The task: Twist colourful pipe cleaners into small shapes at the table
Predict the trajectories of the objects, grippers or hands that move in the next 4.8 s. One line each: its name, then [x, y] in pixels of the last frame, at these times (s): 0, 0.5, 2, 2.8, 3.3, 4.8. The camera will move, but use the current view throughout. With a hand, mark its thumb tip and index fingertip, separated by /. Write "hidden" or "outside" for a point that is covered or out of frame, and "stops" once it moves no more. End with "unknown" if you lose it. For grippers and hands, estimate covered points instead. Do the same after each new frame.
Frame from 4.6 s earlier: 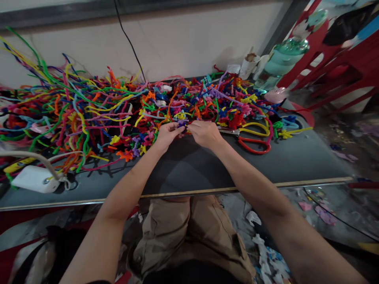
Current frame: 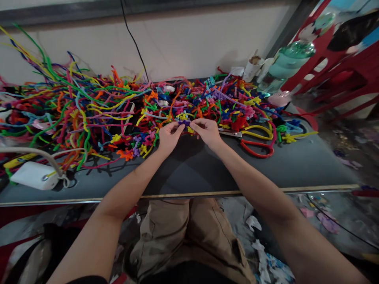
left hand: [185, 125]/[184, 126] [187, 127]/[184, 132] [187, 128]/[188, 125] [193, 150]/[191, 135] [181, 124]/[176, 134] [187, 130]/[184, 133]
right hand: [189, 123]/[189, 126] [188, 125]/[188, 130] [190, 119]/[188, 122] [196, 116]/[192, 119] [183, 132]/[184, 127] [187, 128]/[184, 130]

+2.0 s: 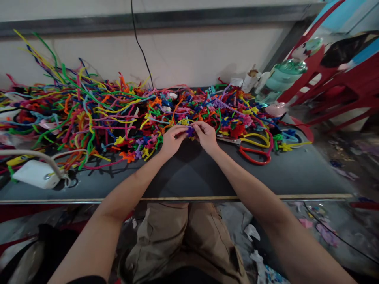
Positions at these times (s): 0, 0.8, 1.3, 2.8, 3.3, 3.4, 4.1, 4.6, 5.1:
left hand: [188, 133]/[190, 131] [194, 155]/[192, 140] [183, 129]/[178, 138] [189, 135]/[186, 138] [189, 143]/[187, 145] [189, 144]/[187, 146] [186, 133]/[186, 134] [186, 131]/[184, 131] [187, 134]/[187, 132]
right hand: [192, 124]/[189, 127] [198, 122]/[194, 124] [185, 137]/[186, 132] [188, 133]/[185, 134] [187, 139]/[186, 142] [188, 140]/[186, 143] [189, 133]/[186, 131] [192, 130]/[188, 126] [188, 137]/[190, 137]

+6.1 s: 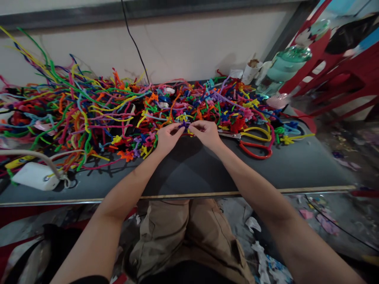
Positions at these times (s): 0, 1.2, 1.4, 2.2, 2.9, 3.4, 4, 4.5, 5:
dark purple pipe cleaner shape: [185, 125] [185, 125] [185, 126] [186, 126] [186, 127] [185, 126] [186, 128] [186, 127] [186, 133]
left hand: [184, 128]/[184, 126] [188, 127]/[183, 134] [184, 124]/[181, 132] [184, 129]/[185, 128] [185, 132]/[185, 133] [184, 129]/[183, 132] [187, 131]/[185, 134] [186, 128]/[183, 134] [187, 135]/[183, 139]
right hand: [188, 127]/[189, 129] [186, 125]/[187, 127] [187, 124]/[186, 126] [188, 128]/[187, 128] [188, 131]/[187, 133] [185, 129]/[186, 127] [186, 131]/[187, 131] [185, 128]/[186, 131] [183, 133]/[186, 136]

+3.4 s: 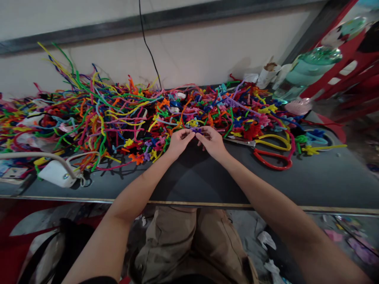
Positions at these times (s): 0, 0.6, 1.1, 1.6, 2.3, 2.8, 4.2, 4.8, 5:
left hand: [195, 133]/[193, 137] [197, 136]/[195, 139] [197, 133]/[193, 139] [198, 140]/[193, 144] [195, 131]/[194, 133] [197, 135]/[194, 138] [197, 132]/[193, 137] [195, 129]/[194, 135] [196, 130]/[195, 128]
right hand: [195, 134]/[196, 132] [197, 136]/[197, 136] [196, 133]/[197, 135] [194, 138]/[196, 140] [197, 134]/[198, 133] [197, 134]/[197, 134] [196, 131]/[196, 133] [198, 130]/[197, 130] [200, 130]/[195, 128]

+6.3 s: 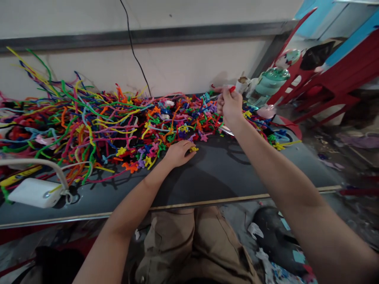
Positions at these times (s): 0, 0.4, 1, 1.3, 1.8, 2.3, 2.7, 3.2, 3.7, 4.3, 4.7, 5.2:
red pipe cleaner: [232, 90] [235, 53] hidden hidden hidden hidden hidden hidden hidden hidden hidden hidden
long yellow pipe cleaner: [126, 118] [126, 118] [126, 118] [126, 118] [126, 118] [126, 119] [153, 124] [193, 132] [195, 135] [196, 137] stops
left hand: [195, 152]/[195, 147] [193, 152]/[194, 148] [192, 150]/[194, 148] [193, 150]/[194, 149] [192, 149]/[195, 147] [149, 117]/[138, 111] [144, 105]/[145, 108] [176, 124]/[193, 129] [185, 142]/[185, 139] [183, 139]/[184, 136] [184, 145]/[185, 143] [185, 140]/[184, 138]
right hand: [226, 79]/[211, 93] [222, 58]/[215, 43] [247, 112]/[248, 109] [238, 111]/[236, 111] [200, 116]/[197, 113] [199, 134]/[192, 132] [201, 134]/[194, 130] [197, 137]/[193, 133] [202, 135]/[197, 135] [191, 136]/[187, 136] [189, 143]/[187, 143] [191, 139]/[187, 139]

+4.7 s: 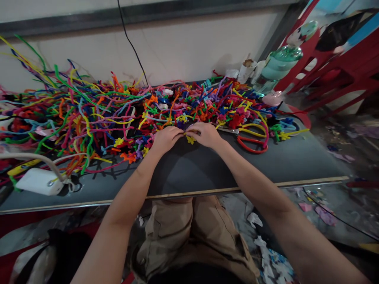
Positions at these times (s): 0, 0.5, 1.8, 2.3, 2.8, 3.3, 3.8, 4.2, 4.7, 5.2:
long yellow pipe cleaner: [194, 129] [194, 130] [195, 132] [196, 133] [200, 132] [214, 127] [216, 128] [213, 129] [218, 125] [218, 129]
left hand: [182, 136]/[183, 133] [183, 131]/[182, 129] [183, 128]/[183, 131] [182, 124]/[180, 132] [183, 125]/[181, 132] [186, 130]/[182, 133] [185, 133]/[184, 136] [183, 127]/[181, 131] [185, 129]/[185, 128] [186, 131]/[184, 134]
right hand: [187, 134]/[185, 133] [188, 129]/[185, 129] [188, 130]/[185, 130] [187, 131]/[183, 131] [184, 132]/[183, 133] [187, 131]/[186, 133] [189, 130]/[187, 130] [190, 126]/[187, 125] [188, 131]/[184, 131] [188, 133]/[187, 138]

